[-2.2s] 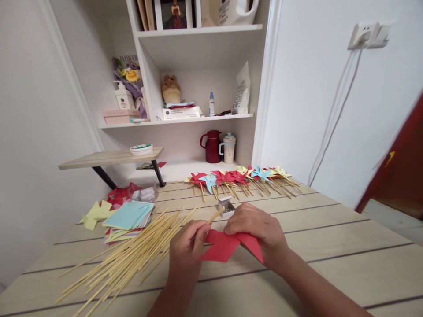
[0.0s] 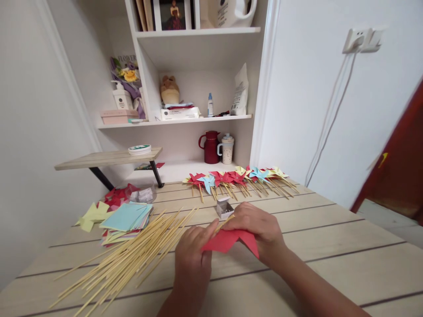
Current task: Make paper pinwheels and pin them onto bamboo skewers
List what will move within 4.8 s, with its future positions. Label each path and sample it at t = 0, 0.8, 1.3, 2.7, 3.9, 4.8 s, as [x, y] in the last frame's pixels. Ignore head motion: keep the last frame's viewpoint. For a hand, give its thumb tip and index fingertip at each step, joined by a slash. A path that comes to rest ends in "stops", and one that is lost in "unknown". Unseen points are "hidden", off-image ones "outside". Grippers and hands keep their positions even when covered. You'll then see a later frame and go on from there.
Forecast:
left hand: [205, 237]/[218, 222] [209, 236]/[218, 229] stops

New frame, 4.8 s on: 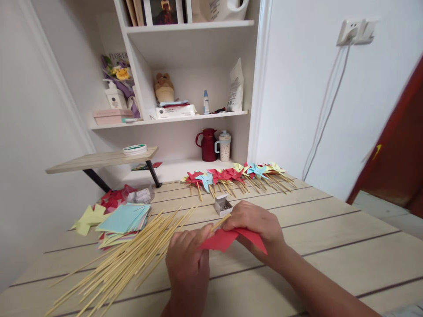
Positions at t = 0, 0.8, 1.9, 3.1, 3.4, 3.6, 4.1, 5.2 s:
red paper pinwheel: [232, 237] [229, 238] [214, 214] [202, 202] [208, 191] [206, 193] [198, 203] [195, 202]
bamboo skewer: [221, 224] [216, 228] hidden [207, 235] [215, 223] [214, 225] [207, 231] [201, 231]
left hand: [200, 238]/[213, 228] [204, 236]/[209, 226] [207, 229]/[213, 231] [210, 213]/[209, 221] [200, 211]/[201, 211] [200, 210]/[203, 215] [202, 212]/[199, 227] [204, 216]/[207, 223]
right hand: [232, 234]/[224, 232] [227, 230]/[222, 218] [226, 206]/[223, 185] [201, 232]/[204, 243] [209, 216]/[210, 230] [207, 219]/[209, 232] [202, 230]/[206, 242] [206, 233]/[213, 250]

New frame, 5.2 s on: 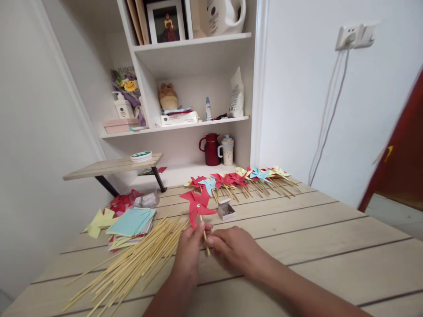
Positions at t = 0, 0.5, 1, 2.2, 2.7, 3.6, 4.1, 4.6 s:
red paper pinwheel: [198, 206] [210, 206] [216, 207] [220, 209] [219, 208] [204, 203] [186, 199] [190, 199]
bamboo skewer: [204, 234] [211, 236] [216, 238] [221, 241] [220, 241] [207, 234] [196, 225] [199, 225]
left hand: [207, 220]/[211, 227] [213, 223]/[218, 239] [218, 225]/[223, 244] [223, 228]/[229, 249] [221, 228]/[228, 247] [209, 220]/[214, 231] [194, 214]/[200, 218] [198, 215]/[205, 221]
right hand: [209, 236]/[216, 254] [233, 203]/[230, 200] [231, 203]/[226, 197] [230, 203]/[236, 208] [246, 188]/[235, 198] [238, 196]/[237, 214] [203, 246]/[205, 250] [204, 241]/[209, 250]

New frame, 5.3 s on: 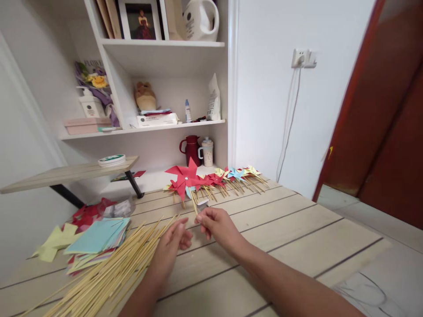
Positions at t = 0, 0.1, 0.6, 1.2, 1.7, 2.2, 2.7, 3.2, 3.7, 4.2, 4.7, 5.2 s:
red paper pinwheel: [186, 178] [194, 172] [248, 166] [256, 167] [247, 171] [249, 174] stops
bamboo skewer: [194, 204] [201, 196] [255, 182] [265, 179] [257, 180] [258, 181] [258, 181] hidden hidden hidden hidden hidden
light blue paper square: [98, 235] [98, 235] [98, 235] [98, 235] [98, 235] [98, 235] [98, 235] [98, 235] [98, 235] [98, 235] [107, 235] [99, 233]
left hand: [186, 225]/[191, 223] [192, 231]/[198, 236] [198, 240]/[199, 254] [201, 245]/[205, 252] [201, 247]/[205, 253] [202, 249]/[206, 253] [200, 248]/[205, 252] [199, 247]/[204, 252] [169, 227]/[175, 226] [113, 235]/[106, 234] [104, 230]/[103, 243] [99, 232]/[96, 244]
right hand: [197, 216]/[200, 226] [203, 207]/[205, 216] [258, 189]/[257, 194] [263, 186]/[265, 186] [256, 187]/[258, 188] [260, 185]/[266, 190] [258, 178]/[260, 185] [201, 214]/[209, 221] [191, 239]/[199, 245] [192, 242]/[197, 247] stops

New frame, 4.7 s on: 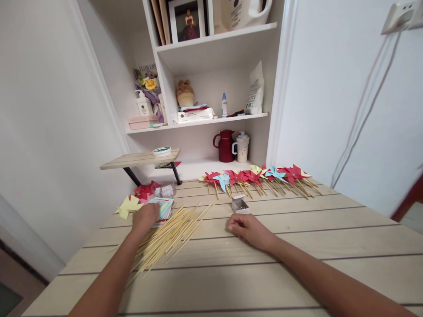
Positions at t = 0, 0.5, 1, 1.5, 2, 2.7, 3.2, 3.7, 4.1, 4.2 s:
light blue paper square: [163, 207] [158, 205] [181, 187] [233, 207] [219, 221] [241, 233] [238, 232] [239, 235] [237, 227] [238, 222]
left hand: [158, 203]/[156, 213] [154, 204]/[152, 212] [178, 196]/[180, 195] [247, 224]/[250, 216] [203, 204]/[205, 201] [233, 221]/[224, 197] [225, 225]/[223, 209] [230, 228]/[225, 211] [221, 210]/[217, 202] [221, 208]/[222, 205]
right hand: [229, 228]/[233, 234] [229, 229]/[233, 234] [227, 224]/[221, 223] [240, 211]/[239, 198] [237, 218]/[233, 215] [246, 218]/[244, 220] [242, 237]/[244, 227] [241, 234]/[241, 223] [243, 224]/[243, 222] [244, 219]/[244, 218]

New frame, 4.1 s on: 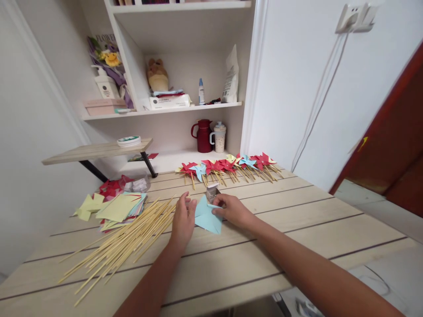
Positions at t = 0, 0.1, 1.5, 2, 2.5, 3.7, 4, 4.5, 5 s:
light blue paper square: [208, 217] [208, 212] [212, 212] [213, 212] [209, 211] [207, 198] [206, 198] [208, 193] [207, 198]
left hand: [194, 201]/[191, 194] [193, 199]/[195, 196] [201, 204]/[201, 205] [206, 205]/[207, 208] [203, 203]/[202, 204] [189, 194]/[191, 189] [197, 199]/[196, 195] [195, 197]/[197, 199] [167, 190]/[185, 188]
right hand: [215, 212]/[216, 210] [216, 208]/[216, 207] [218, 197]/[216, 185] [219, 196]/[216, 185] [219, 191]/[215, 182] [217, 195]/[213, 190] [218, 197]/[213, 190] [216, 195]/[215, 189] [215, 196]/[213, 193]

